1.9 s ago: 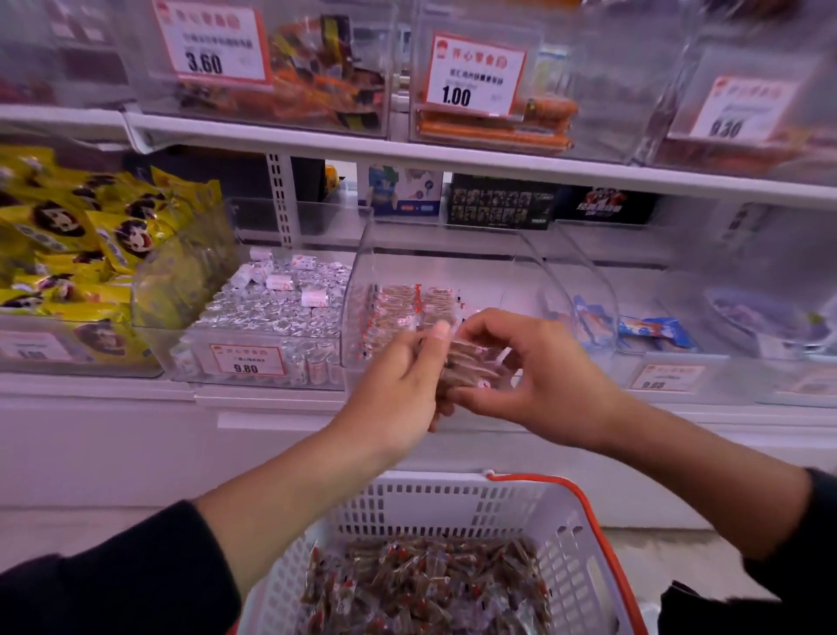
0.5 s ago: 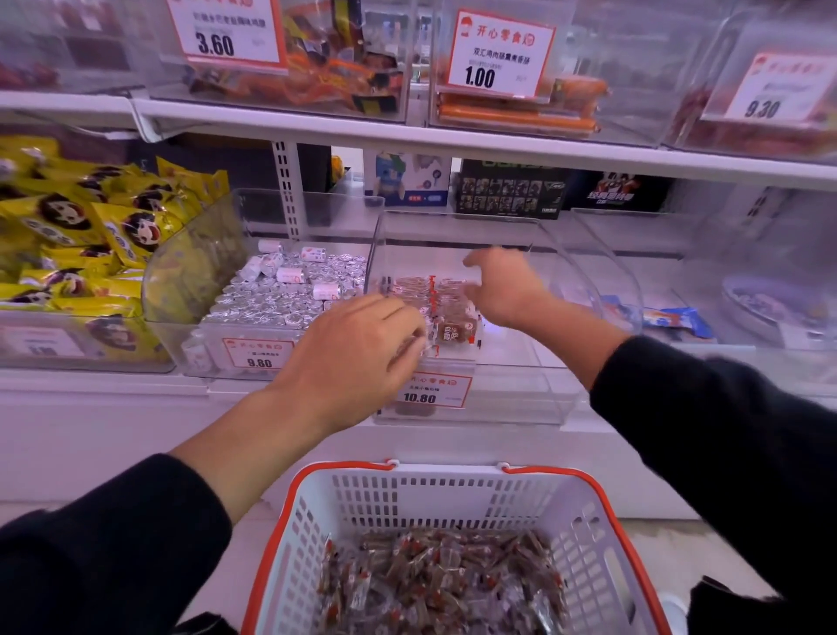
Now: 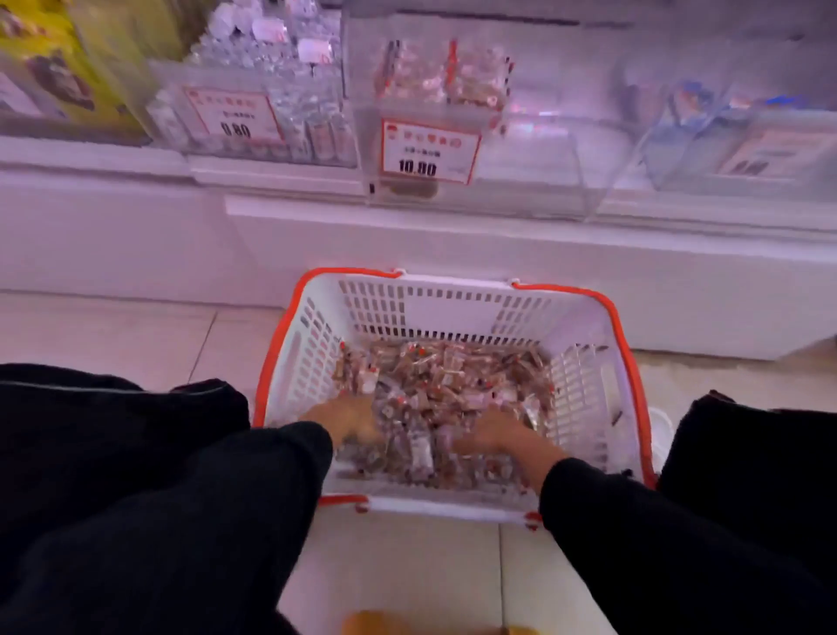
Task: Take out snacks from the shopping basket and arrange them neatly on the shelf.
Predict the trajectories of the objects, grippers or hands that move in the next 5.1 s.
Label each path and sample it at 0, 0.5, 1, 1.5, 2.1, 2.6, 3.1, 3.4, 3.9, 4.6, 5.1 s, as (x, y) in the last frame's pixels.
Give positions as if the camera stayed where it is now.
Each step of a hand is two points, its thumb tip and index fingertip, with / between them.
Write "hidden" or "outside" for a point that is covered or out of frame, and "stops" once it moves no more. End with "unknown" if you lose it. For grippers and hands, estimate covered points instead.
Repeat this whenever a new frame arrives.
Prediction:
bunch of clear-wrapped brown snacks: hidden (417, 458) (429, 454) (442, 381) (488, 166) (466, 150) (483, 167) (504, 48) (478, 107) (472, 53) hidden
left hand: (386, 438)/(367, 424) (408, 447)/(394, 447) (420, 454)/(398, 450) (426, 364)/(422, 366) (490, 132)/(540, 167) (496, 134)/(522, 163) (524, 102)/(518, 158) (393, 34)/(396, 35) (388, 58)/(396, 57) (448, 159)/(410, 169) (397, 442)/(366, 430)
right hand: (446, 447)/(472, 426) (407, 450)/(430, 457) (442, 442)/(454, 433) (471, 378)/(465, 354) (531, 167)/(501, 96) (498, 149)/(482, 79) (500, 194)/(484, 140) (505, 59)/(528, 44) (479, 124)/(506, 103) outside/(542, 60) (474, 466)/(508, 455)

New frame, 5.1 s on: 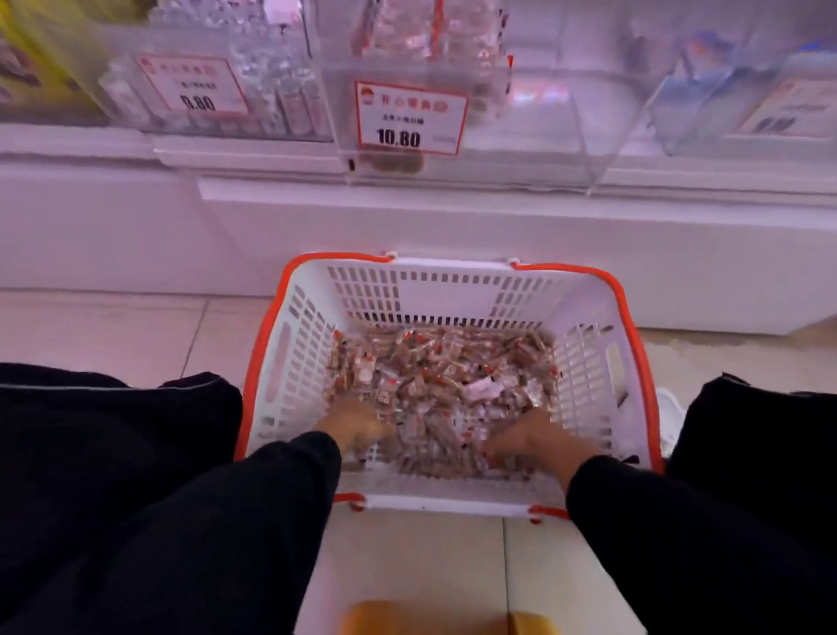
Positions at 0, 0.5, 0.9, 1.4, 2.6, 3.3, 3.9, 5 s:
bunch of clear-wrapped brown snacks: hidden hidden hidden (431, 370) (454, 147) outside (462, 69) hidden
left hand: (396, 431)/(364, 419) (378, 397)/(348, 403) (372, 403)/(363, 404) (409, 366)/(408, 367) (484, 217)/(514, 152) outside (381, 47)/(437, 2) (381, 427)/(370, 408)
right hand: (475, 453)/(510, 440) (459, 391)/(515, 377) (478, 387)/(484, 389) (472, 356)/(467, 344) (479, 162)/(442, 66) outside (476, 99)/(478, 66) (525, 460)/(523, 428)

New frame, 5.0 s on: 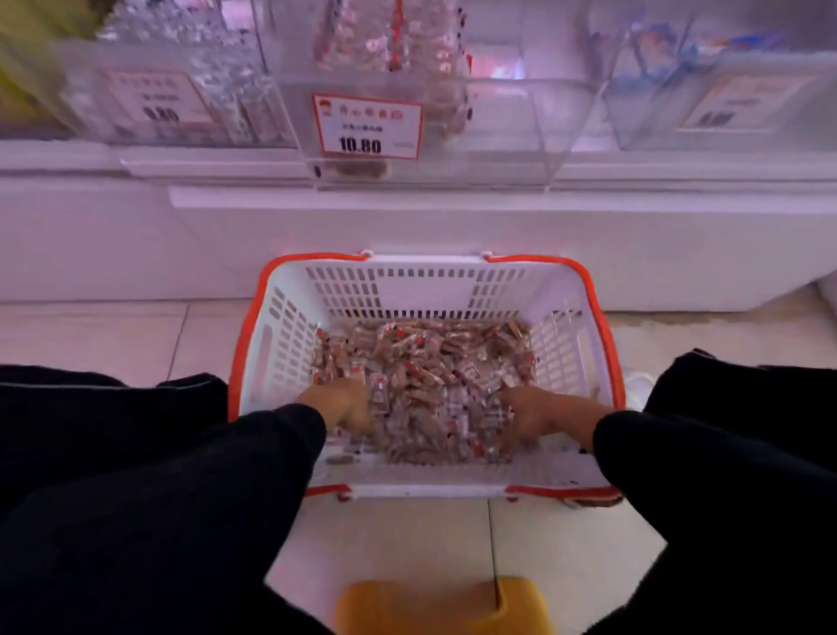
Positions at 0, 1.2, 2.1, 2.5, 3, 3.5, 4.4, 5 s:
bunch of clear-wrapped brown snacks: hidden (373, 425) (373, 259) (432, 166) (427, 175) (420, 147) (454, 88) (448, 9)
left hand: (366, 420)/(355, 402) (381, 432)/(366, 426) (385, 250)/(404, 243) (418, 144)/(476, 153) (444, 152)/(462, 106) (414, 95)/(461, 115) (462, 61)/(462, 41) outside
right hand: (504, 445)/(503, 413) (455, 433)/(460, 429) (484, 272)/(481, 281) (471, 131)/(472, 116) (442, 147)/(469, 83) (431, 108)/(406, 38) (470, 137)/(445, 47) (454, 45)/(450, 1)

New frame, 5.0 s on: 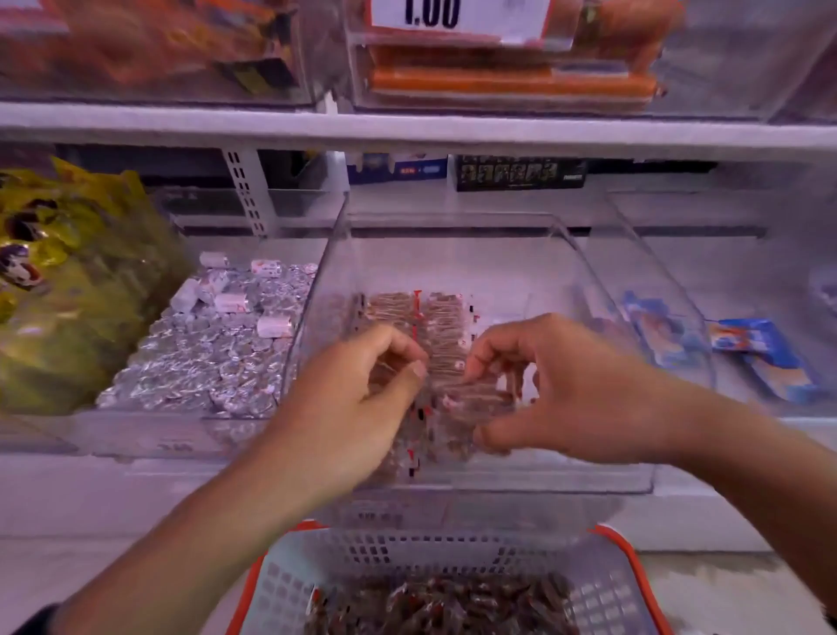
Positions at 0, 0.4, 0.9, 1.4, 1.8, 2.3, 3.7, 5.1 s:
bunch of clear-wrapped brown snacks: (471, 406) (456, 454) (450, 431) (461, 442) (460, 442) (454, 442) (459, 453) (456, 454)
left hand: (419, 366)/(431, 368) (418, 402)/(435, 397) (458, 458)/(450, 426) (447, 460)/(442, 430) (442, 465)/(434, 432) (453, 482)/(439, 419) (433, 474)/(439, 422) (434, 480)/(424, 432)
right hand: (479, 441)/(473, 400) (466, 475)/(453, 430) (467, 441)/(450, 415) (475, 509)/(515, 455) (483, 511)/(503, 458) (475, 473)/(485, 440) (502, 450)/(502, 433) (465, 482)/(476, 435)

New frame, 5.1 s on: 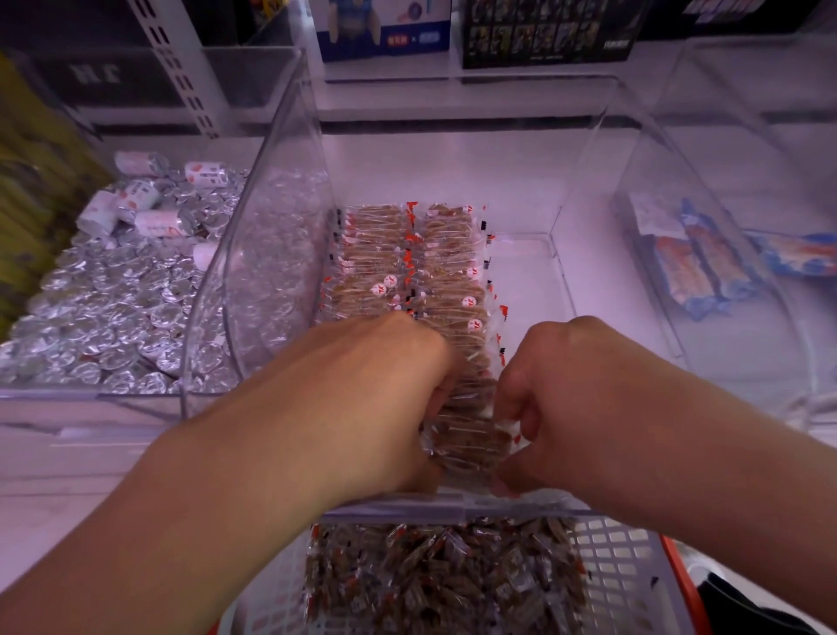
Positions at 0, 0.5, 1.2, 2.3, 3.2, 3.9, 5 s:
left hand: (435, 465)/(421, 402) (444, 420)/(413, 403) outside outside (420, 607)/(415, 615) outside outside
right hand: (476, 469)/(492, 406) (475, 435)/(518, 384) outside outside outside (447, 621)/(444, 591) outside

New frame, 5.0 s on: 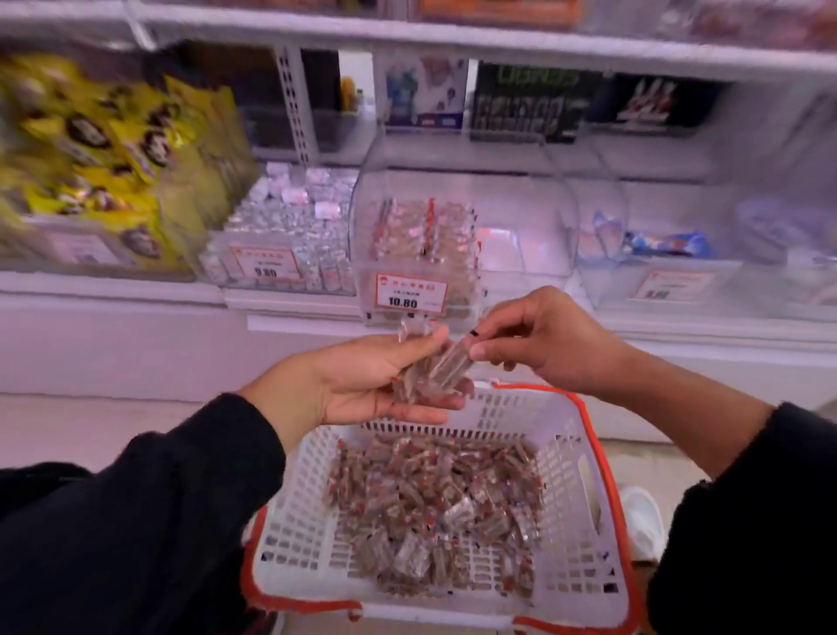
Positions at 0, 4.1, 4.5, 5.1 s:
bunch of clear-wrapped brown snacks: (433, 368) hidden (448, 293) (451, 284)

